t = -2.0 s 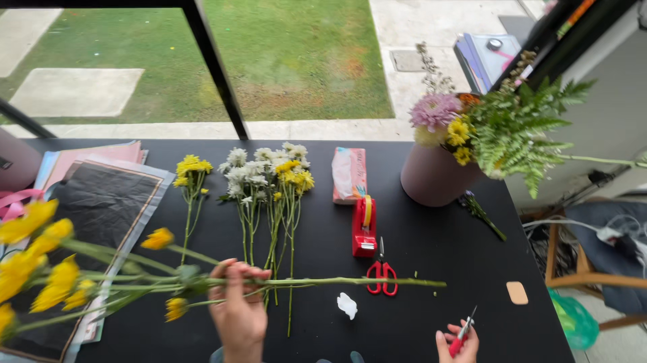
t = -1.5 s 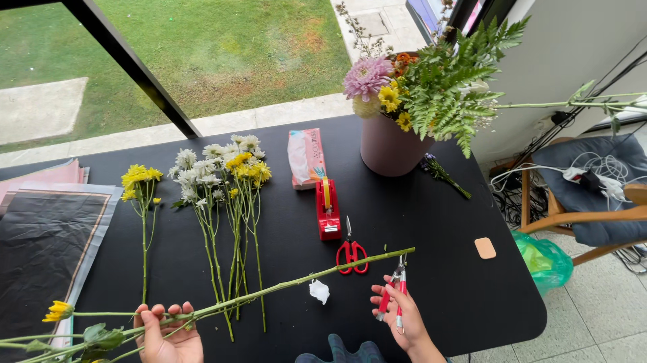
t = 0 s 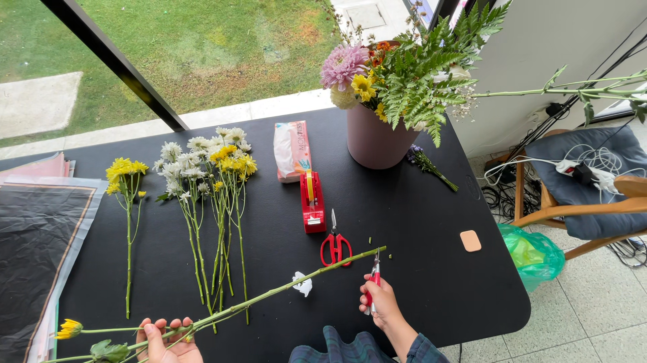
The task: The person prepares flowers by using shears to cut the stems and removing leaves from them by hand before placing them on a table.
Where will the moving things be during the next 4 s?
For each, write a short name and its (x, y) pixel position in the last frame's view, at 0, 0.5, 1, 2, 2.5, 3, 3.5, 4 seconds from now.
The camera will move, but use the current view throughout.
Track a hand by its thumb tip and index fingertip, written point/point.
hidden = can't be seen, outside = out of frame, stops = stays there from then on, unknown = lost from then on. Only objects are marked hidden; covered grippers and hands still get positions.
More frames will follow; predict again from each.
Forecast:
yellow chrysanthemum stem with large blooms: (177, 331) (176, 331) (172, 317) (225, 224) (323, 232) (330, 238) stops
red-handled pruning shears: (374, 280) (377, 280) (397, 283) (397, 272) (385, 283) (362, 266) (346, 304) (332, 325)
green chrysanthemum leaf: (108, 351) (107, 348) (162, 318) (235, 236) (321, 252) (336, 255) (337, 270) (333, 276)
left hand: (148, 324)/(148, 321) (148, 322)/(149, 319) (198, 301)/(198, 297) (242, 251)/(249, 259) (313, 266)/(309, 277) (320, 280)/(319, 276) (318, 277)/(317, 279) (320, 273)/(314, 284)
right hand: (365, 285)/(365, 278) (368, 287)/(367, 279) (387, 289)/(388, 280) (385, 288)/(394, 261) (364, 285)/(377, 261) (335, 267)/(363, 248) (334, 285)/(347, 286) (329, 299)/(336, 302)

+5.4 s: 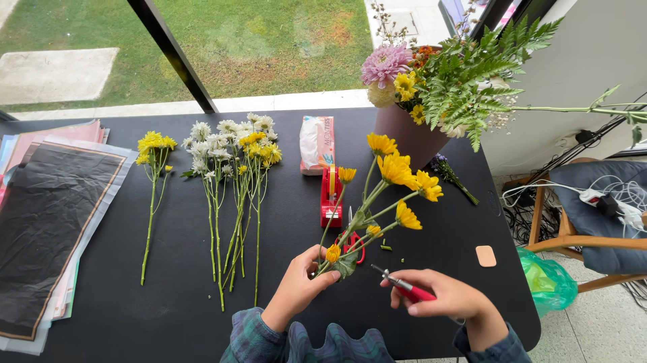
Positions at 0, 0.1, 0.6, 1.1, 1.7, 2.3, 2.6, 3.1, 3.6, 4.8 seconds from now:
yellow chrysanthemum stem with large blooms: (354, 226) (357, 227) (360, 228) (350, 221) (346, 221) (342, 238) (340, 241) (340, 240) (339, 233) (338, 224)
red-handled pruning shears: (402, 286) (410, 277) (391, 290) (362, 298) (357, 308) (366, 292) (364, 294) (356, 296) (370, 284) (411, 270)
green chrysanthemum leaf: (346, 265) (347, 268) (349, 271) (332, 259) (324, 259) (322, 260) (321, 260) (322, 259) (317, 257) (396, 245)
left hand: (338, 275)/(325, 269) (339, 277)/(331, 272) (341, 276)/(335, 271) (346, 264)/(341, 255) (345, 260)/(336, 264) (331, 273)/(338, 270) (325, 274)/(338, 270) (328, 273)/(339, 266) (327, 269)/(330, 261) (326, 268)/(326, 259)
right hand: (406, 311)/(383, 288) (411, 299)/(386, 282) (391, 312)/(367, 268) (370, 322)/(350, 273) (364, 334)/(343, 288) (367, 314)/(346, 302) (362, 311)/(346, 305) (346, 303)/(339, 303) (355, 312)/(351, 286) (398, 284)/(400, 254)

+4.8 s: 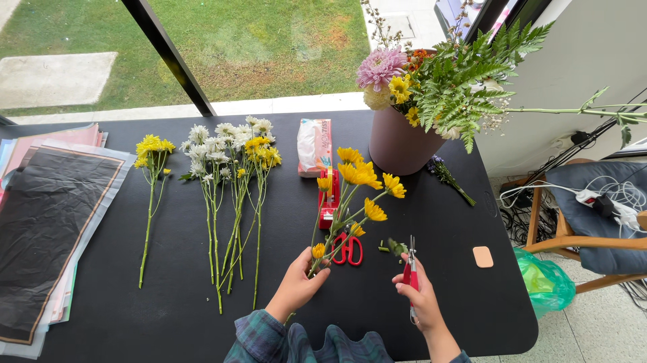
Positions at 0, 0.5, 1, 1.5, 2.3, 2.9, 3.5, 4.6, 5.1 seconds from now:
yellow chrysanthemum stem with large blooms: (339, 227) (321, 269) (316, 313) (328, 317) (308, 233) (305, 223) (314, 227) (217, 221) (166, 214)
red-handled pruning shears: (411, 272) (402, 278) (400, 272) (405, 279) (369, 294) (347, 303) (326, 254) (211, 244) (242, 268)
left hand: (327, 270)/(327, 262) (310, 301)/(314, 299) (285, 356)/(299, 351) (285, 362)/(282, 359) (293, 222)/(317, 212) (304, 221)/(306, 198) (306, 245)/(288, 221) (192, 317)/(203, 320) (159, 267)/(172, 269)
right hand: (399, 286)/(401, 256) (387, 288)/(399, 258) (390, 290)/(393, 250) (412, 264)/(394, 255) (360, 309)/(361, 271) (341, 328)/(336, 285) (317, 287)/(310, 246) (201, 269)/(202, 238) (227, 288)/(239, 257)

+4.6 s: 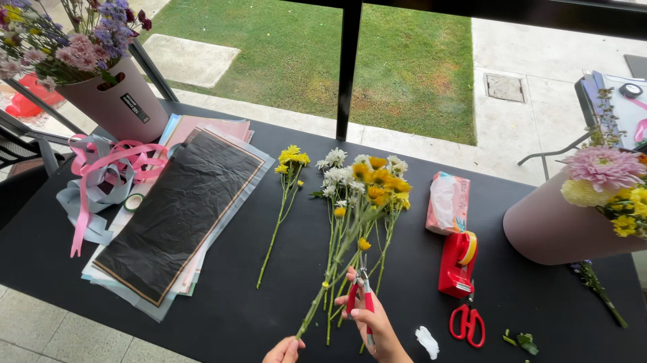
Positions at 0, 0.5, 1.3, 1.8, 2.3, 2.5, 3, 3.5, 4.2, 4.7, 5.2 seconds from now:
yellow chrysanthemum stem with large blooms: (341, 252) (290, 227) (295, 229) (293, 237) stops
red-handled pruning shears: (361, 287) (322, 288) (325, 284) (343, 272) (359, 280) (355, 276) (338, 273) (374, 285) outside outside outside
white chrysanthemum stem with a leaf: (331, 212) (331, 212) (331, 212) (331, 212) (333, 224) (333, 223) (344, 218) (377, 227) (481, 289) (517, 296) (458, 337)
left hand: (297, 341)/(305, 348) (273, 276)/(280, 281) (303, 278)/(292, 264) (333, 307)/(331, 288) (332, 263)/(338, 264) (328, 263)/(335, 267) (320, 290)/(323, 282) (336, 308)/(338, 300) outside outside outside/(511, 344)
right hand: (352, 313)/(346, 275) (342, 327)/(351, 295) (349, 318)/(358, 296) (351, 306)/(367, 290) (361, 311)/(380, 299) (358, 310)/(378, 295) (345, 307)/(363, 282) (360, 320)/(371, 288) outside/(449, 330) outside/(507, 351) outside

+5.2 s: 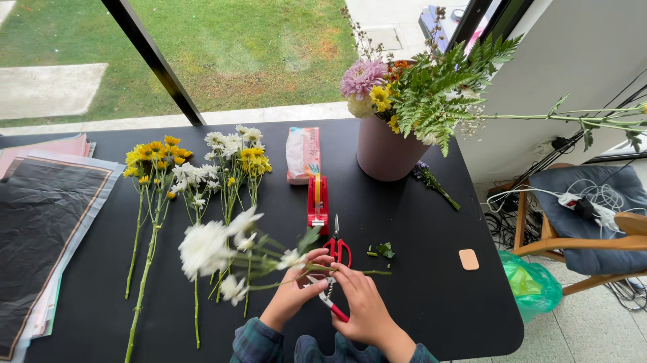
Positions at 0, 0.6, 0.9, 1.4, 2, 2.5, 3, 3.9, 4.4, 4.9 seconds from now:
red-handled pruning shears: hidden (355, 299) (349, 295) (372, 287) stops
white chrysanthemum stem with a leaf: (283, 264) (237, 295) (235, 300) (232, 311) (253, 297) (256, 296) (256, 292) (254, 291) stops
crumpled white tissue: (299, 282) (299, 282) (299, 282) (304, 287) (335, 273) (335, 285) (339, 282) (337, 289) (346, 287) (357, 283)
left hand: (327, 284)/(328, 252) (282, 271)/(284, 269) (272, 281)/(271, 274) (268, 299)/(268, 289) (283, 288)/(286, 284) (290, 293)/(289, 288) (303, 288)/(308, 283) (301, 290)/(305, 285) (295, 288)/(299, 283) (294, 287)/(298, 282)
right hand: (334, 314)/(331, 273) (351, 317)/(364, 286) (348, 318)/(366, 286) (314, 298)/(301, 287) (330, 295)/(334, 273) (343, 288)/(333, 282) (338, 296)/(332, 284) (340, 293)/(335, 286) (350, 289)/(344, 282) (364, 284)/(358, 283)

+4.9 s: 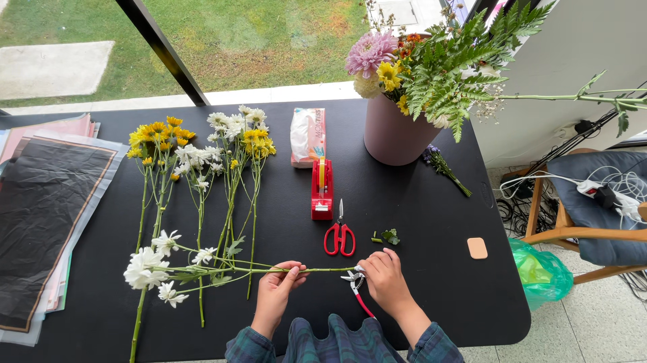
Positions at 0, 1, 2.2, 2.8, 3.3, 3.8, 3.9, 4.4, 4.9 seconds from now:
white chrysanthemum stem with a leaf: (253, 270) (245, 273) (254, 258) (251, 260) (252, 261) (249, 255) stops
crumpled white tissue: (360, 268) (369, 266) (384, 266) (387, 262) (386, 260) (392, 259) (393, 260) (369, 281) (363, 281)
left hand: (296, 270)/(301, 265) (292, 270)/(294, 258) (290, 257)/(291, 247) (290, 259)/(292, 250) (286, 257)/(287, 254) (287, 257)/(288, 256) (287, 256)/(288, 255) (283, 253)/(283, 253) (284, 252)/(282, 254)
right hand: (367, 269)/(360, 268) (378, 269)/(368, 261) (378, 269)/(373, 262) (384, 267)/(377, 258) (390, 266)/(384, 257) (396, 266)/(395, 256) (397, 266)/(392, 255) (371, 288)/(364, 271) (368, 290)/(362, 281)

